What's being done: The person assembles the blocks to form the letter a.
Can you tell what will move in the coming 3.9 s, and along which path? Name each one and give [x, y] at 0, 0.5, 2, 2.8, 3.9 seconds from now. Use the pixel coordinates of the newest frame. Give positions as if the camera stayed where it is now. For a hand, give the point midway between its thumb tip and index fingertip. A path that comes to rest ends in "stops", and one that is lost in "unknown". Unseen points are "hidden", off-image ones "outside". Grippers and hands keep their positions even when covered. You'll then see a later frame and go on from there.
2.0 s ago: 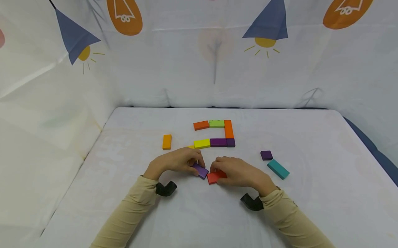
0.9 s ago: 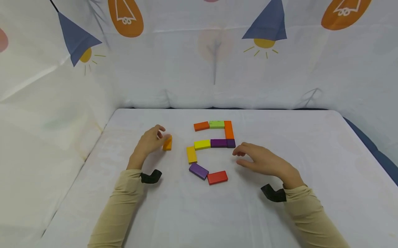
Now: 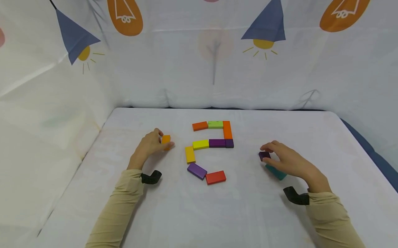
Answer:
light orange rectangular block: [166, 141] [166, 141] [184, 133] [200, 142] [211, 148]
left hand: [166, 140] [166, 141] [185, 133] [201, 142] [214, 150]

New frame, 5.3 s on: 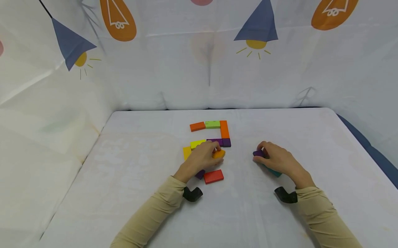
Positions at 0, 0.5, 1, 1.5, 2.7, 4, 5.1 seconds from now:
light orange rectangular block: [218, 155] [221, 158] [223, 157] [225, 157] [228, 155] stops
small dark purple square block: [259, 154] [257, 156] [253, 158] [249, 158] [242, 162] [238, 164] [233, 166]
left hand: [222, 157] [220, 160] [222, 160] [223, 160] [226, 159] [225, 156] [216, 179]
right hand: [259, 156] [257, 159] [256, 160] [253, 160] [246, 164] [241, 168] [236, 169]

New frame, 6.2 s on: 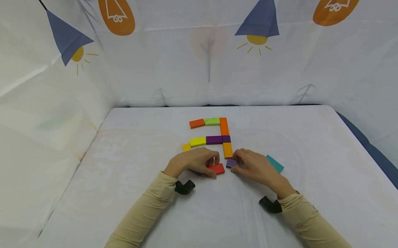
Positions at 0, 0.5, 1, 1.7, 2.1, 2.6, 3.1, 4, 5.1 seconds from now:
violet rectangular block: [198, 173] [198, 173] [197, 168] stops
left hand: [217, 172] [218, 170] [202, 168] [199, 169] [193, 157] [185, 149] [185, 150] [185, 150] [194, 164]
right hand: [234, 167] [233, 167] [231, 168] [221, 171] [223, 169] [244, 161] [262, 155] [201, 189] [219, 170]

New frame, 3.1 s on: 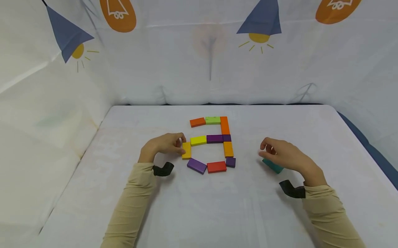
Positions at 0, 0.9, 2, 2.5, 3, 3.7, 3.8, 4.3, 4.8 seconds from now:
left hand: [185, 149] [185, 149] [194, 163] [201, 159] [213, 167] [212, 161] [209, 157] [188, 134] [187, 133]
right hand: [262, 154] [201, 188] [219, 169] [231, 162] [237, 164] [244, 159] [252, 157] [269, 162] [262, 164]

